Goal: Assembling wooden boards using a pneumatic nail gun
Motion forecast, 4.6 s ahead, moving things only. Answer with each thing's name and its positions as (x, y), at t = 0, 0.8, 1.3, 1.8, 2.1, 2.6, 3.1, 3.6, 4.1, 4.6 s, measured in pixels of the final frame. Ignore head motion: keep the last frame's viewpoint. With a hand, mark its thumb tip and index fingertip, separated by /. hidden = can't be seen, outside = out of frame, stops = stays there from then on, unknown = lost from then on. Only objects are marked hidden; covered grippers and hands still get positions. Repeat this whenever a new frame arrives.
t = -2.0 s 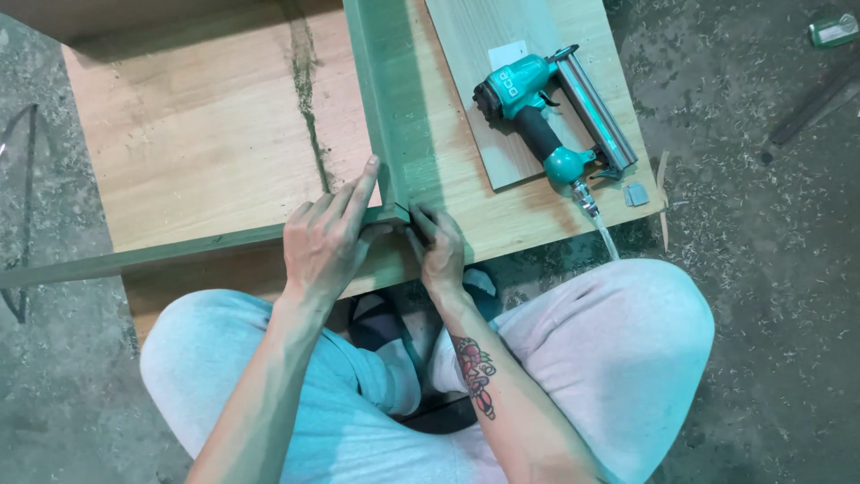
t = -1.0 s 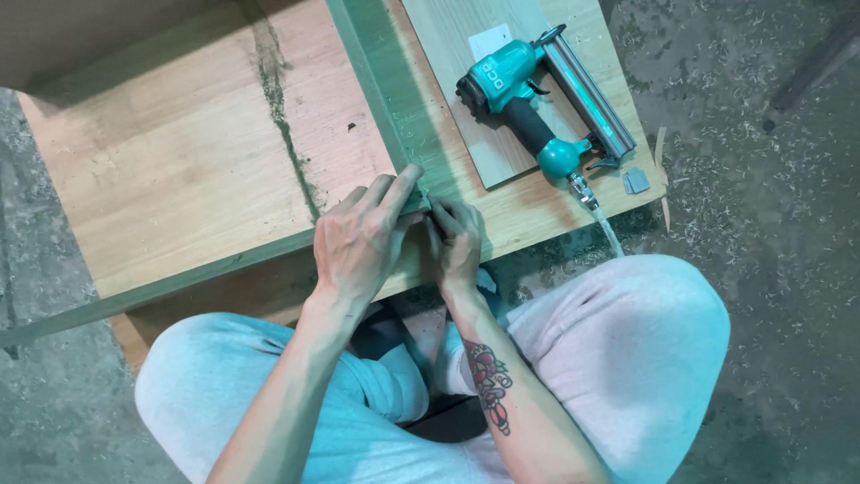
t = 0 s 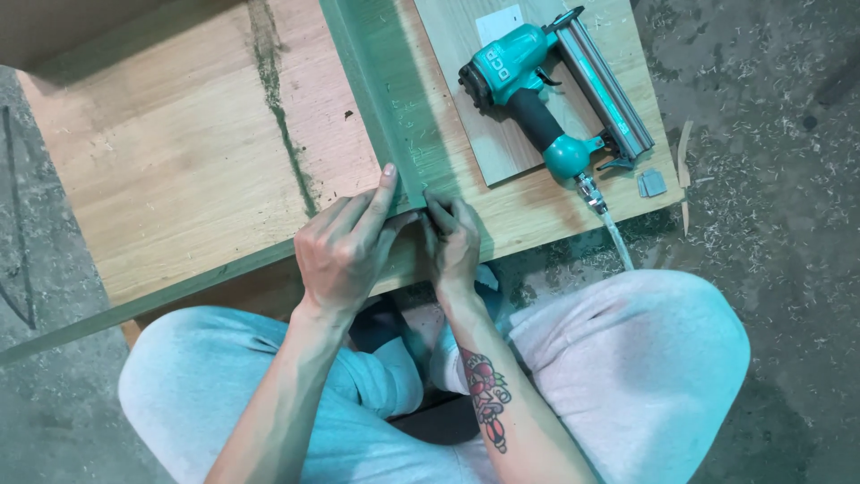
long wooden board with green edge: (208, 280) (219, 274) (209, 276) (213, 272) (215, 267) (212, 276) (216, 270) (227, 266) (215, 271) (195, 289)
left hand: (410, 206)/(396, 167) (407, 206)/(392, 179) (385, 200)/(388, 180) (393, 199)/(388, 178) (386, 196)/(382, 177) (391, 195)/(381, 176) (395, 196)/(383, 178) (395, 195)/(381, 180) (384, 187)/(380, 183) (384, 207)/(385, 189)
right hand: (417, 213)/(419, 197) (419, 213)/(421, 191) (400, 212)/(408, 179) (395, 205)/(399, 191) (398, 202)/(400, 193) (413, 218)/(425, 175) (412, 211)/(415, 195) (433, 209)/(430, 170) (400, 210)/(400, 187) (403, 207)/(402, 191)

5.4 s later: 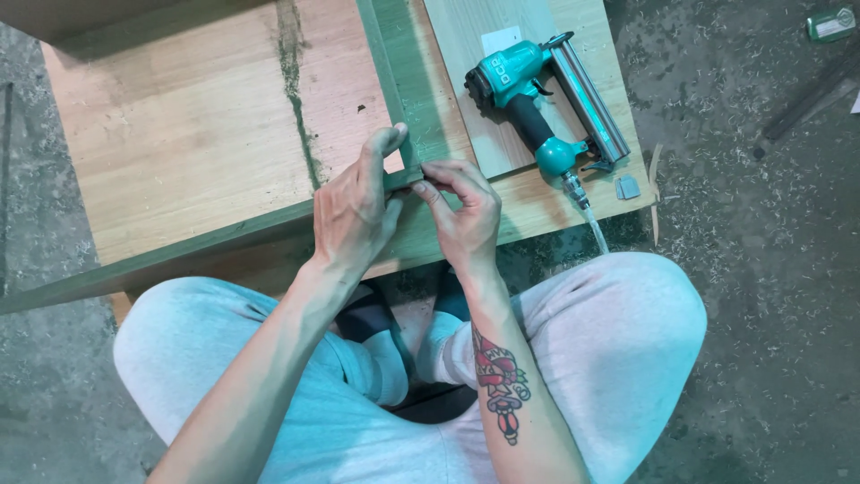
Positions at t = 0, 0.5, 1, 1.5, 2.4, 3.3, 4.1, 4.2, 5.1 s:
long wooden board with green edge: (204, 245) (219, 232) (226, 226) (222, 226) (206, 236) (210, 233) (217, 228) (218, 226) (236, 217)
left hand: (394, 195)/(393, 128) (404, 187)/(400, 126) (400, 184)/(398, 126) (400, 185)/(398, 128) (402, 187)/(401, 127) (405, 176)/(410, 156) (398, 174)/(409, 150) stops
right hand: (414, 182)/(420, 166) (410, 181)/(420, 167) (412, 180)/(419, 157) (413, 178)/(417, 158) (421, 200)/(430, 190) (415, 195)/(427, 159) (412, 173)/(420, 157) stops

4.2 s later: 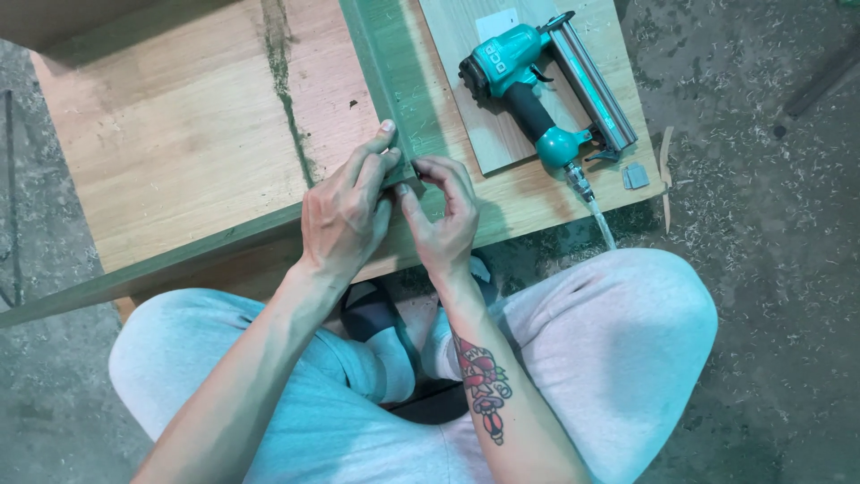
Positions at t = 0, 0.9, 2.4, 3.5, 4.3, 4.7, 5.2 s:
long wooden board with green edge: (202, 247) (220, 237) (211, 244) (213, 246) (215, 245) (217, 243) (225, 237)

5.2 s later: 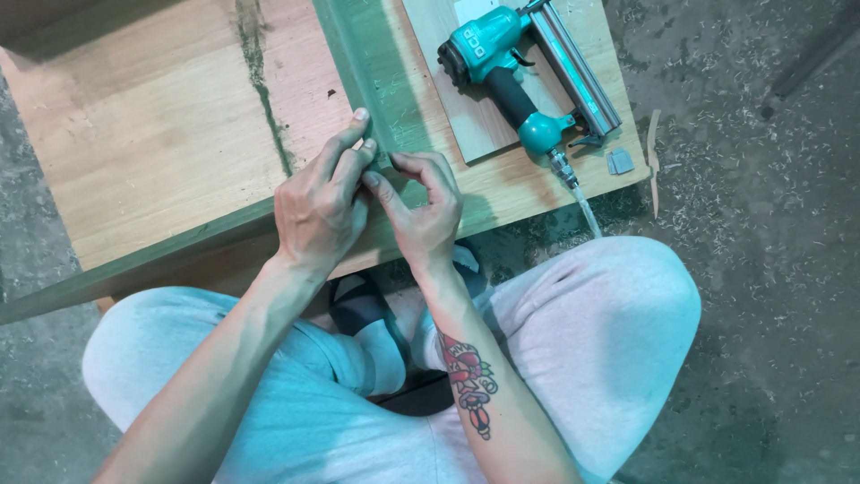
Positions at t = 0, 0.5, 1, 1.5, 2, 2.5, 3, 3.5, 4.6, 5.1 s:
teal pneumatic nail gun: (525, 74) (525, 74) (525, 74) (525, 74) (525, 74) (525, 74) (525, 74) (542, 31) (474, 236) (476, 235)
long wooden board with green edge: (188, 241) (195, 238) (197, 229) (212, 215) (221, 202) (213, 214) (181, 250) (175, 271) (184, 277) (187, 277)
left hand: (365, 166)/(368, 148) (365, 164)/(372, 148) (364, 160)/(372, 141) (374, 156)/(383, 149) (373, 173)/(375, 156) (371, 176)/(364, 149) (349, 173)/(350, 140) (376, 179)/(349, 126) (363, 165)/(366, 126) (361, 168)/(365, 129)
right hand: (365, 176)/(390, 160) (366, 174)/(388, 158) (368, 167)/(391, 146) (360, 189)/(404, 158) (372, 181)/(396, 165) (373, 186)/(396, 160) (418, 150)/(432, 141) (516, 75)/(552, 14) (499, 255)/(451, 221) (497, 248)/(459, 217)

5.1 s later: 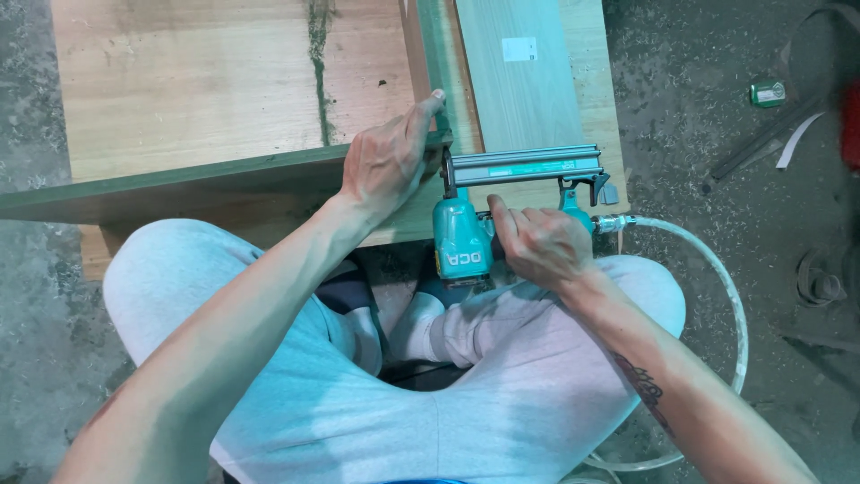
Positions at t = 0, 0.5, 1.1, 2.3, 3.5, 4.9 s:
teal pneumatic nail gun: (508, 204) (508, 203) (502, 206) (547, 135) (540, 156) (540, 156)
long wooden board with green edge: (222, 183) (224, 181) (223, 182) (247, 183) (272, 164) (272, 160)
left hand: (410, 140)/(438, 103) (407, 144)/(440, 104) (421, 138)/(433, 94) (426, 170)/(445, 126) (429, 157)/(446, 100) (434, 179)/(439, 93)
right hand: (516, 223)/(492, 192) (512, 220)/(495, 194) (499, 218)/(495, 201) (516, 172)/(541, 118) (413, 195)/(423, 183) (424, 199)/(430, 181)

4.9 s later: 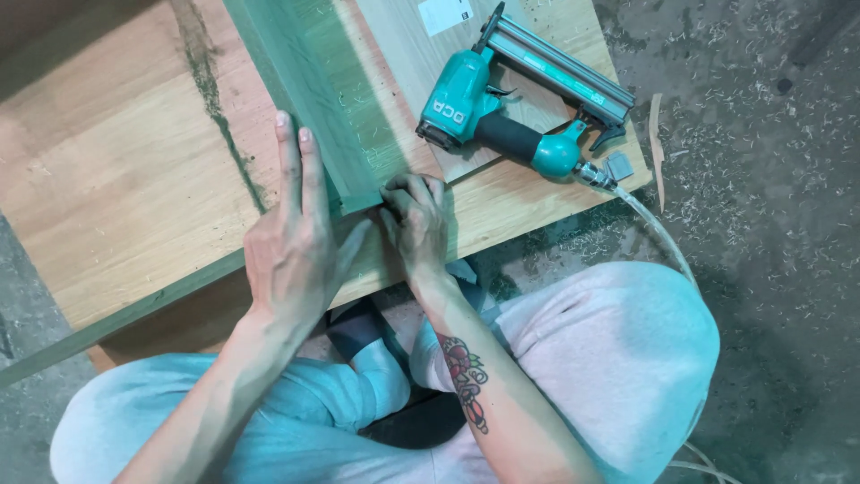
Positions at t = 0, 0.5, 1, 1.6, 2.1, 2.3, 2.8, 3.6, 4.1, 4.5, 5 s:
long wooden board with green edge: (155, 301) (223, 258) (273, 245) (136, 284) (174, 268) (265, 238) (270, 251) (266, 249) (271, 244) (153, 281) (155, 283)
left hand: (359, 219)/(298, 134) (325, 111)/(337, 139) (351, 181)/(345, 175) (368, 160)/(310, 133) (371, 199)/(341, 146) (273, 117)/(260, 105) (324, 174)/(331, 196) (341, 173)/(327, 173) (349, 168)/(325, 167) (321, 161)/(334, 92) (376, 198)/(358, 158)
right hand: (384, 213)/(381, 192) (376, 202)/(379, 190) (377, 198)/(381, 188) (372, 201)/(380, 192) (388, 200)/(386, 188) (380, 203)/(378, 189) (391, 184)/(375, 201) (376, 206)/(373, 196) stops

